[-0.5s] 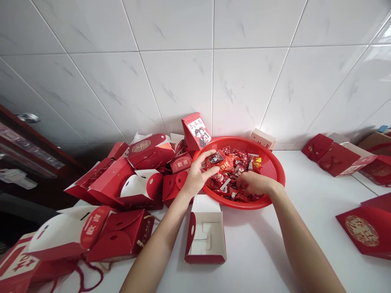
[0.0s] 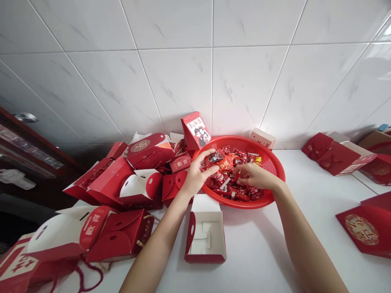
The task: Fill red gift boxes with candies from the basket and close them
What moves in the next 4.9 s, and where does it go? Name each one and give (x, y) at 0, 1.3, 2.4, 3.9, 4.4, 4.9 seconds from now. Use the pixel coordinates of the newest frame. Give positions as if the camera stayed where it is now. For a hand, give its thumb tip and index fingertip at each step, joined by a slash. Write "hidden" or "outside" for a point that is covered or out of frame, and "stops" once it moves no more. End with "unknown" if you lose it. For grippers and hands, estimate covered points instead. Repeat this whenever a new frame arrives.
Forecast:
handful of red wrapped candies: (220, 161) (220, 161) (220, 161) (219, 176) (218, 180) (210, 210)
left hand: (220, 166)/(216, 151) (220, 166)/(216, 151) (220, 166)/(216, 151) (220, 182)/(217, 147) (219, 172)/(219, 159) (201, 225)/(201, 206)
right hand: (239, 180)/(235, 179) (239, 165)/(242, 162) (239, 162)/(240, 154) (224, 165)/(231, 172) (222, 167)/(233, 175) (213, 193)/(226, 202)

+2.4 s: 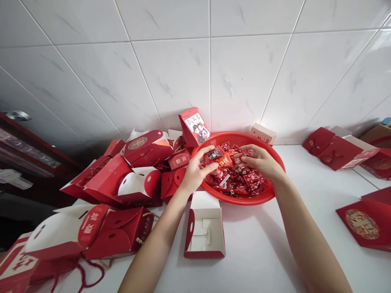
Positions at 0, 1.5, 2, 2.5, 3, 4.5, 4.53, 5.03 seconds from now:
red gift box with white interior: (205, 231) (205, 231) (205, 231) (205, 231) (206, 242) (204, 257) (204, 257) (207, 251)
handful of red wrapped candies: (219, 158) (217, 174) (215, 178) (207, 209) (208, 231) (200, 258) stops
left hand: (220, 163)/(215, 147) (219, 179)/(215, 144) (218, 169)/(217, 156) (200, 223)/(200, 204) (187, 217)/(192, 208) (188, 221)/(188, 237) (188, 221)/(188, 238) (192, 214)/(199, 225)
right hand: (238, 158)/(240, 150) (223, 162)/(230, 169) (221, 163)/(232, 171) (212, 190)/(225, 199) (212, 213)/(221, 222) (222, 225)/(216, 225) (222, 226)/(218, 225) (220, 213)/(213, 218)

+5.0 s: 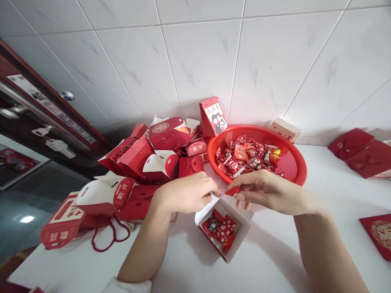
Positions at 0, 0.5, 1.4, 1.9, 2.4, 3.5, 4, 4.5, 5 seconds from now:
red gift box with white interior: (224, 228) (226, 227) (226, 227) (226, 227) (226, 227) (225, 228) (227, 228) (231, 231) (227, 229)
small red wrapped candy: (233, 191) (230, 200) (234, 188) (233, 185) (234, 186) (225, 211) hidden hidden hidden
left hand: (208, 196)/(214, 207) (228, 214)/(226, 205) (234, 199)/(209, 196) unknown
right hand: (238, 198)/(229, 201) (233, 205)/(235, 200) (236, 203)/(242, 202) (237, 200)/(241, 201) (238, 201)/(241, 201) (237, 202)/(242, 215) (246, 207)/(253, 220) (257, 234)/(254, 243) (257, 233)/(251, 242)

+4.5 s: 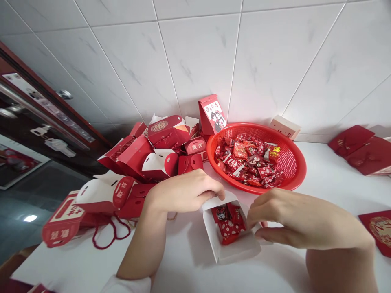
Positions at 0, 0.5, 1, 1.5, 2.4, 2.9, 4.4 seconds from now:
red gift box with white interior: (230, 228) (226, 226) (227, 228) (231, 240) (229, 237) (228, 236) (227, 233)
left hand: (211, 192)/(223, 206) (212, 189)/(222, 201) (220, 195)/(228, 201) (220, 214)/(224, 205) (218, 218)/(226, 195) (218, 216)/(223, 194) (219, 214)/(223, 196)
right hand: (256, 231)/(253, 240) (256, 230)/(249, 238) (247, 223)/(247, 234) (250, 236)/(236, 218) (251, 233)/(241, 201) (267, 225)/(250, 202) (260, 224)/(268, 236)

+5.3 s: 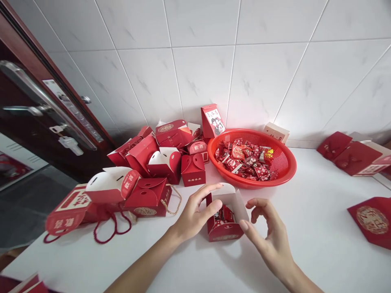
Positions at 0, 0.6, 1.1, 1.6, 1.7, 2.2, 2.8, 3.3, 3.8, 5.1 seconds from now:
red gift box with white interior: (225, 216) (221, 220) (222, 217) (221, 216) (221, 217) (221, 216) (221, 217) (223, 216) (227, 223) (233, 221)
left hand: (221, 201)/(222, 186) (221, 202)/(216, 186) (214, 207)/(218, 187) (216, 212)/(222, 189) (215, 211)/(222, 190) (215, 211)/(214, 184) (216, 211)/(217, 199) (214, 207)/(222, 206) (222, 224)/(222, 215) (222, 220)/(228, 221)
right hand: (242, 217)/(248, 206) (241, 253)/(234, 252) (235, 240)/(239, 222) (233, 238)/(229, 220) (233, 238)/(228, 222) (234, 237)/(229, 224) (234, 238)/(229, 225) (238, 226)/(236, 209) (242, 215)/(243, 199) (233, 236)/(236, 215)

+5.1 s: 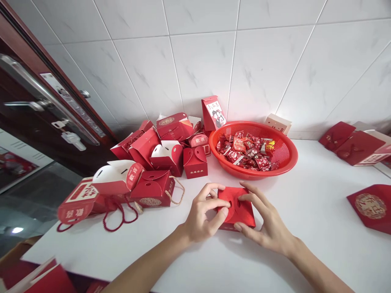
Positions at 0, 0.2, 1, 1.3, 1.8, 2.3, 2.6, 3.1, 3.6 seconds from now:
red gift box with white interior: (235, 208) (235, 208) (235, 206) (235, 206) (229, 198) (230, 205) (232, 202) stops
left hand: (224, 207)/(230, 208) (224, 207)/(231, 209) (232, 222)/(235, 204) (237, 229)/(240, 204) (233, 212)/(232, 191) (229, 202)/(229, 188) (237, 217)/(235, 194) (239, 218)/(234, 189) (233, 219)/(228, 202)
right hand: (235, 221)/(237, 202) (236, 222)/(238, 201) (242, 222)/(238, 200) (245, 224)/(238, 200) (240, 221)/(237, 191) (244, 220)/(242, 188) (241, 217)/(239, 193) (236, 215)/(236, 199) (238, 213)/(236, 198)

